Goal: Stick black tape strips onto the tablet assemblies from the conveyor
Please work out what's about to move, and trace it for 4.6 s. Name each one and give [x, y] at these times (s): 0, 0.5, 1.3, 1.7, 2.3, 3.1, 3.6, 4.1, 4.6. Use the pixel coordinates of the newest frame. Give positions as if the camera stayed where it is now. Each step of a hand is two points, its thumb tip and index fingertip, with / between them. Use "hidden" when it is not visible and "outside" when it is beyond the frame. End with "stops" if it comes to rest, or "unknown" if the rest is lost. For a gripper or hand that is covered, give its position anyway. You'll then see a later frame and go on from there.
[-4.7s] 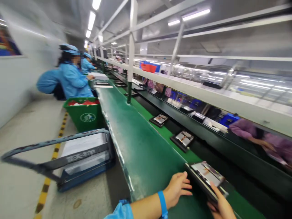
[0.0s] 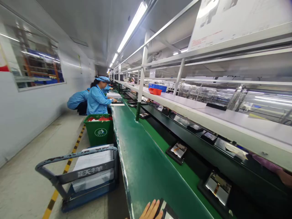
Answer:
left hand: outside/[163, 211] outside/[164, 212] outside/[168, 218] outside outside stops

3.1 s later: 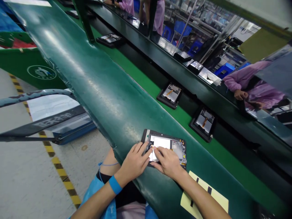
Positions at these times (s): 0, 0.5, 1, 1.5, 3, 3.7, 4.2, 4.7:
small metal tweezers: hidden hidden hidden hidden hidden hidden [195, 154] [209, 187]
left hand: [148, 157]/[153, 148] [147, 157]/[151, 148] [147, 157]/[151, 149] [148, 157]/[152, 149] [148, 157]/[153, 149] [148, 156]/[152, 149] [150, 164]/[151, 150] [154, 160]/[157, 149]
right hand: [151, 163]/[153, 149] [150, 165]/[153, 148] [150, 166]/[152, 149] [154, 162]/[152, 149] [154, 148]/[154, 149] [153, 147]/[155, 148] [190, 152]/[190, 151] [206, 182]/[202, 182]

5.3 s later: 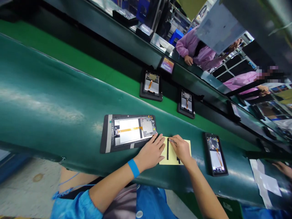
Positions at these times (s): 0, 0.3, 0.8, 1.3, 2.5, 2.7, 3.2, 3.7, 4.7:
narrow black tape strip: [168, 149] [168, 149] [168, 149] [168, 149] [173, 153] [178, 159] [174, 164] [166, 154] [102, 153]
small metal tweezers: [173, 141] [172, 141] [173, 140] [174, 142] [184, 153] [191, 159] [196, 168] [177, 152] [123, 132]
left hand: [166, 157]/[164, 144] [166, 157]/[164, 144] [166, 156]/[165, 144] [165, 157]/[165, 144] [164, 156]/[165, 144] [164, 156]/[165, 144] [171, 147]/[176, 134] [171, 158]/[173, 163] [106, 155]/[110, 143]
right hand: [172, 140]/[168, 139] [171, 140]/[168, 139] [170, 138]/[169, 140] [173, 139]/[172, 141] [183, 151]/[180, 152] [190, 156]/[187, 157] [190, 162]/[188, 167] [174, 149]/[171, 153] [119, 132]/[121, 133]

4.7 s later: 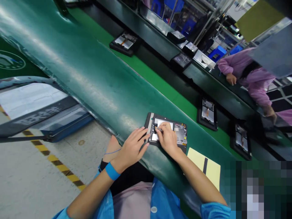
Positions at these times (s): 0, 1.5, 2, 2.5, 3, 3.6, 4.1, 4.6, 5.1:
open tablet in tape-banded black foam holder: [167, 132] [170, 127] [204, 98] [216, 108] stops
open tablet in black foam tray: [208, 113] [208, 113] [208, 113] [226, 122] [227, 126] [190, 135] [173, 132] [159, 137] [159, 137]
narrow black tape strip: [145, 141] [139, 127] [139, 128] [137, 128] [136, 128] [129, 126] [124, 126] [132, 125] [133, 126]
small metal tweezers: [159, 130] hidden hidden hidden hidden [166, 128] [190, 128] [179, 141] hidden
left hand: [147, 143]/[151, 135] [143, 128]/[146, 119] [140, 129]/[147, 121] [140, 129]/[146, 122] [139, 129]/[144, 124] [135, 129]/[138, 123] [131, 128]/[132, 123] [136, 128]/[138, 125] [139, 132]/[139, 128]
right hand: [157, 129]/[157, 130] [160, 141]/[162, 131] [188, 112]/[190, 108] [218, 139]/[218, 135] [215, 137]/[214, 135] [163, 131]/[161, 128] [189, 127]/[190, 123] [180, 139]/[180, 134] [149, 139]/[148, 130]

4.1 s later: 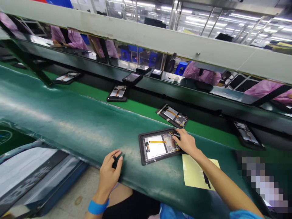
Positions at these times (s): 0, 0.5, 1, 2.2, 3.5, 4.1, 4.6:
open tablet in black foam tray: [161, 146] [150, 156] [152, 155] stops
narrow black tape strip: [115, 158] [123, 155] [123, 155] hidden hidden hidden hidden
small metal tweezers: [176, 136] [172, 152] hidden hidden hidden hidden hidden
left hand: [120, 158]/[122, 152] [127, 156]/[128, 152] [130, 158]/[130, 155] [131, 158]/[130, 159] [132, 169]/[135, 158] stops
right hand: [174, 136]/[175, 131] [171, 150]/[171, 145] [142, 161]/[139, 153] [141, 164]/[139, 157] [140, 166]/[137, 157] [139, 168]/[137, 159] [138, 169]/[137, 159]

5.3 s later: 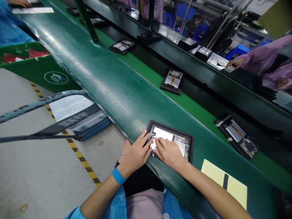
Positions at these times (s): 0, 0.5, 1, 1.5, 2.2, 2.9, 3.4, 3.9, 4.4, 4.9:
left hand: [150, 148]/[154, 140] [150, 148]/[154, 140] [149, 148]/[154, 140] [149, 149]/[154, 140] [149, 150]/[153, 140] [149, 149]/[154, 140] [149, 150]/[155, 139] [149, 149]/[154, 140] [148, 151]/[153, 143] [149, 159]/[155, 155]
right hand: [154, 149]/[154, 139] [155, 150]/[154, 140] [156, 149]/[155, 139] [157, 150]/[155, 139] [158, 148]/[155, 139] [159, 143]/[154, 140] [159, 138]/[156, 138] [154, 136]/[156, 139] [156, 136]/[157, 137] [148, 155]/[147, 156]

